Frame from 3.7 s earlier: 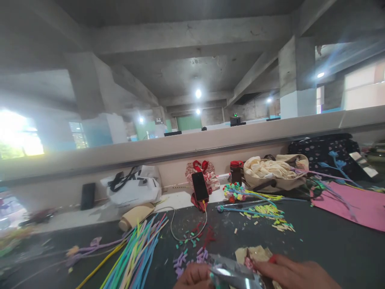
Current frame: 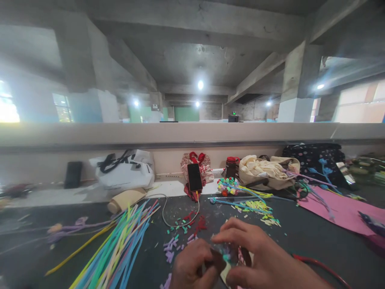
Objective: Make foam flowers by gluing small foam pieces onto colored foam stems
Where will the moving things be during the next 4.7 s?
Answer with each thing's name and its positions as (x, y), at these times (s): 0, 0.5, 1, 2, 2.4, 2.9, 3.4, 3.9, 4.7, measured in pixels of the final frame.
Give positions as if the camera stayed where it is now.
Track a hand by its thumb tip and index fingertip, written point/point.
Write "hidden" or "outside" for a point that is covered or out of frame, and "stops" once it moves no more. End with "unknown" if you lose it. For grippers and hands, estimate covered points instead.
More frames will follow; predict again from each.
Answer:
purple and teal foam flower on blue stem: (227, 257) (225, 256) (222, 242) (204, 227) (202, 224) (199, 223) (198, 222) (199, 222) (206, 228)
left hand: (219, 264)/(221, 278) (215, 260)/(217, 273) (215, 256)/(215, 268) (206, 238)/(209, 251) (204, 237)/(206, 249) (200, 236)/(203, 245) (198, 234)/(202, 242) (200, 233)/(203, 241) (204, 241)/(208, 254)
right hand: (233, 284)/(213, 248) (225, 268)/(215, 257) (230, 262)/(216, 227) (228, 232)/(226, 240) (234, 218)/(236, 229) (246, 210)/(242, 209) (231, 214)/(226, 210) (226, 225)/(229, 238) (213, 230)/(205, 220)

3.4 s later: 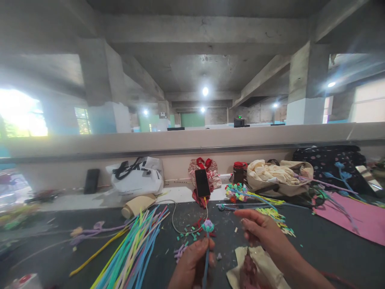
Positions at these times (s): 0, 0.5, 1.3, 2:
purple and teal foam flower on blue stem: (208, 228) (209, 228) (216, 234) (219, 238)
left hand: (209, 240)/(213, 248) (210, 239)/(213, 248) (215, 248)/(219, 261) (220, 249)/(222, 266)
right hand: (241, 221)/(235, 217) (236, 231)/(239, 246) (223, 236)/(215, 226) (219, 239)/(215, 237)

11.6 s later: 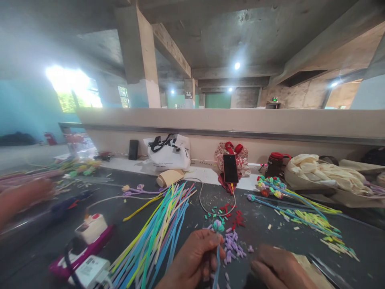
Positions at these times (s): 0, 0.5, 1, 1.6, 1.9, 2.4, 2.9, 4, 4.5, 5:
purple and teal foam flower on blue stem: (218, 227) (221, 234) (222, 236) (221, 233) (220, 233) (217, 227) (214, 224) (224, 234) (225, 237) (226, 237)
left hand: (221, 236)/(221, 245) (227, 244)/(220, 253) (225, 249)/(219, 253) (227, 245)/(222, 251) (230, 246)/(226, 249) (221, 239)/(218, 250) (218, 233)/(216, 247) (233, 247)/(231, 266) (233, 248)/(231, 269) (235, 251)/(230, 264)

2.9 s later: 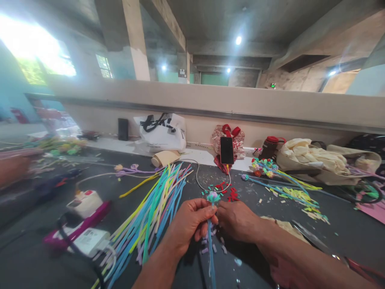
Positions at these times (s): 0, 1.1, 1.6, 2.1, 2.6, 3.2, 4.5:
purple and teal foam flower on blue stem: (213, 198) (222, 206) (224, 209) (224, 209) (213, 199) (204, 192) (203, 192)
left hand: (217, 206)/(215, 217) (231, 217)/(229, 232) (231, 217)/(229, 234) (232, 220)/(227, 230) (221, 208)/(218, 219) (209, 199)/(207, 212) (209, 198)/(207, 211)
right hand: (223, 221)/(219, 222) (231, 220)/(228, 222) (235, 224)/(232, 225) (233, 225)/(230, 228) (239, 221)/(235, 221) (234, 208)/(230, 212) (220, 195)/(217, 197)

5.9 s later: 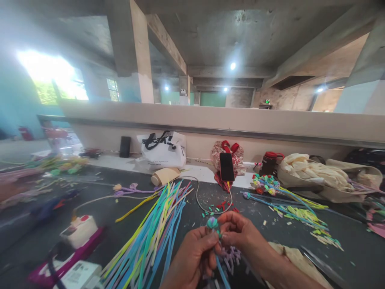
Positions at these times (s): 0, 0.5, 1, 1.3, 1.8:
purple and teal foam flower on blue stem: (212, 225) (212, 224) (214, 226) (210, 223) (229, 238)
left hand: (220, 232)/(219, 244) (219, 231)/(218, 249) (223, 234)/(223, 251) (220, 229)/(221, 247) (233, 245)/(233, 266)
right hand: (222, 237)/(220, 224) (223, 239)/(224, 239) (223, 234)/(224, 240) (221, 236)/(221, 237) (263, 259)/(257, 263)

